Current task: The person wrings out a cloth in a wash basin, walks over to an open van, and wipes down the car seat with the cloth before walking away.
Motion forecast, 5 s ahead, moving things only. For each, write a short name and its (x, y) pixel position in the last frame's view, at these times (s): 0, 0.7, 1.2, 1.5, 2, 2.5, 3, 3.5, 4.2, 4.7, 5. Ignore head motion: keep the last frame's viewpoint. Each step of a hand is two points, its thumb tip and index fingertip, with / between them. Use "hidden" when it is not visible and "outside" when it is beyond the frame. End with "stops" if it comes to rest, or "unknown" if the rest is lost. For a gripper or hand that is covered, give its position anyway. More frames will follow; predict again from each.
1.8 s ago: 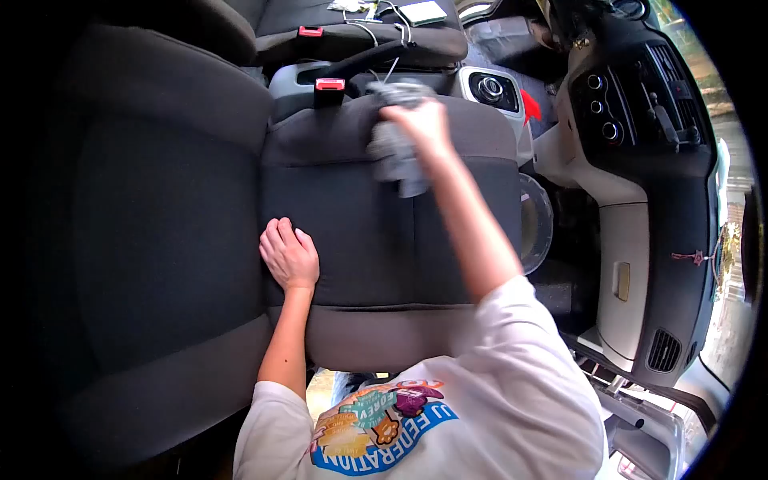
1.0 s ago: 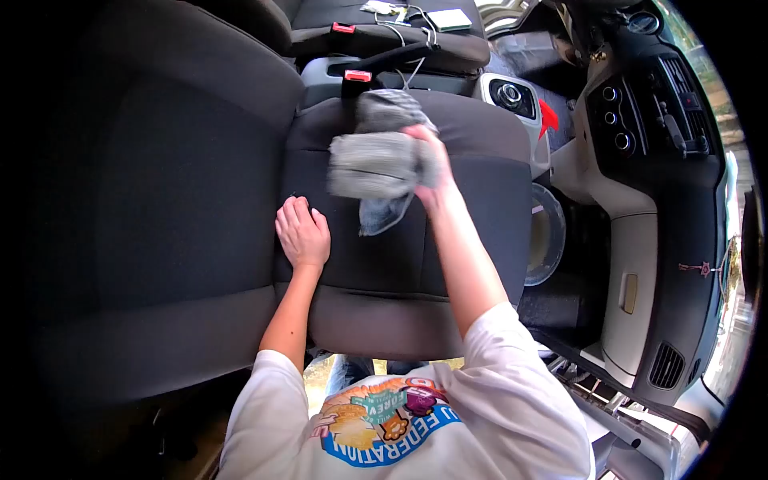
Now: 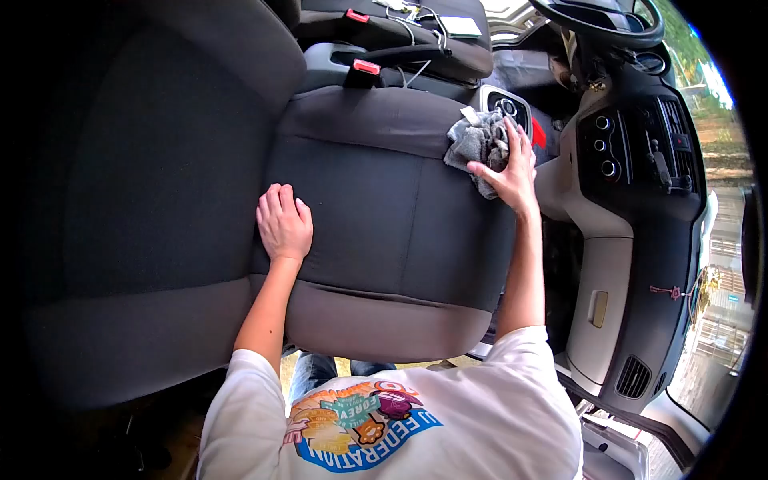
grey cleaning cloth: (479, 144) (397, 123) (376, 121) (504, 176) (485, 152) (318, 135) (259, 21) (279, 62) (276, 10) hidden outside
right hand: (470, 167)/(506, 121) (406, 135)/(400, 107) (385, 135)/(383, 111) (503, 175)/(509, 156) (483, 146)/(496, 133) (291, 128)/(289, 113) (255, 4)/outside (272, 75)/(287, 40) outside/(244, 13) unknown

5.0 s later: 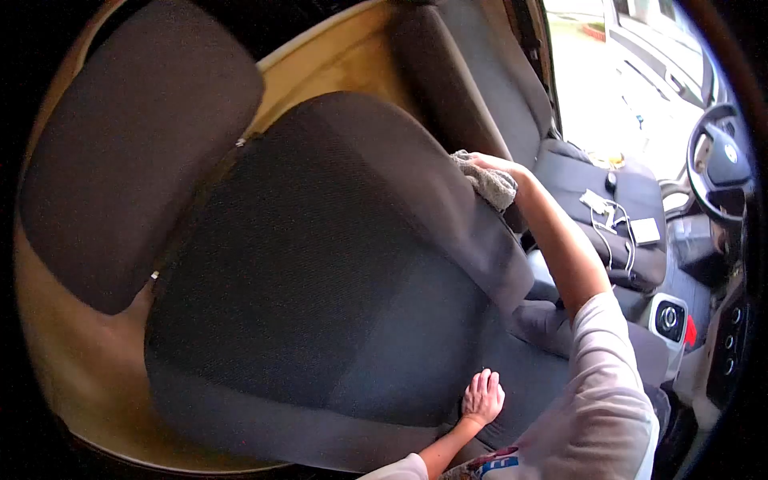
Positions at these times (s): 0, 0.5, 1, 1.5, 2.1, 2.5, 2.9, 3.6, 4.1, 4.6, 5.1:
grey cleaning cloth: (487, 181) (360, 97) (179, 401) (408, 438) (436, 465) (409, 455) (377, 440) outside (456, 461) outside (501, 475)
left hand: (500, 386)/(496, 373) (499, 386)/(494, 374) (494, 401)/(491, 383) outside outside outside outside outside outside outside outside
right hand: (447, 169)/(440, 179) (313, 92)/(321, 84) (198, 424)/(153, 400) (395, 445)/(395, 425) (421, 470)/(429, 454) (193, 452)/(180, 434) (347, 468)/(338, 456) outside (438, 479)/(437, 470) outside outside/(513, 468)

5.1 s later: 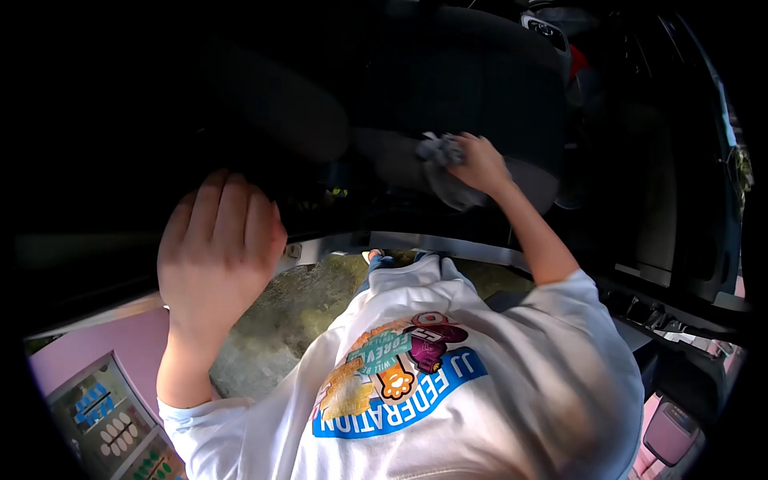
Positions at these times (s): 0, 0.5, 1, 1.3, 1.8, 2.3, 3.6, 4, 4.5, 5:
grey cleaning cloth: (444, 166) (422, 132) (520, 83) (525, 87) (531, 99) (523, 141) (541, 34) (509, 27) (575, 134) (561, 59)
left hand: (253, 202)/(245, 201) (268, 179)/(239, 174) (410, 84)/(408, 81) (400, 79)/(395, 76) (399, 79)/(394, 77) stops
right hand: (447, 163)/(450, 140) (440, 131)/(435, 109) (510, 74)/(517, 61) (539, 70)/(529, 66) (567, 84)/(582, 81) (519, 157)/(527, 123) (539, 28)/(553, 28) (514, 27)/(514, 16) (575, 120)/(573, 113) (552, 69)/(567, 55)

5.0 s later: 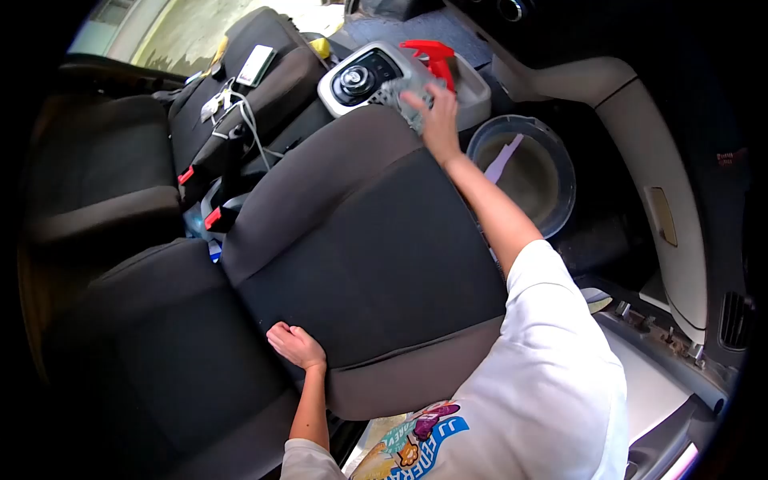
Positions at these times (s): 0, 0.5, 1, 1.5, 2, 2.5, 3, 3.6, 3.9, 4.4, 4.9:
grey cleaning cloth: (406, 103) (459, 141) (433, 117) (480, 109) (491, 153) (463, 113) (575, 323) outside outside outside outside
left hand: (293, 328)/(288, 329) (293, 328)/(288, 329) (293, 328)/(288, 329) (292, 329)/(287, 330) (292, 327)/(287, 329) (291, 328)/(287, 328) (289, 323)/(283, 322) (296, 312)/(285, 306) (332, 304)/(314, 296) outside/(484, 477) (408, 466)/(405, 463)
right hand: (411, 118)/(406, 87) (467, 127)/(484, 130) (426, 128)/(434, 117) (482, 93)/(492, 97) (510, 138)/(499, 135) (488, 106)/(472, 97) (606, 335)/(597, 311) outside outside outside outside

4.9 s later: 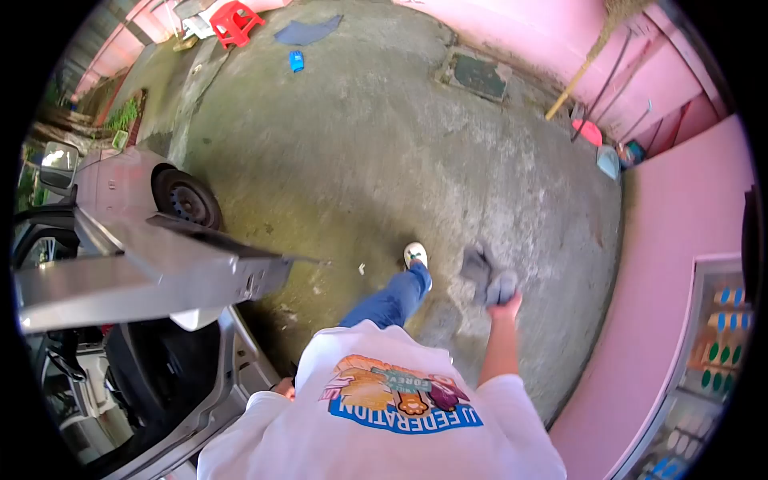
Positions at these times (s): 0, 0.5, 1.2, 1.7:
grey cleaning cloth: (488, 276) (448, 146) (392, 29) hidden
left hand: (306, 382)/(307, 385) (365, 290)/(363, 296) (343, 179)/(346, 184) (249, 95)/(255, 101)
right hand: (517, 287)/(507, 275) (555, 237)/(541, 238) (412, 20)/(402, 26) (308, 8)/(306, 18)

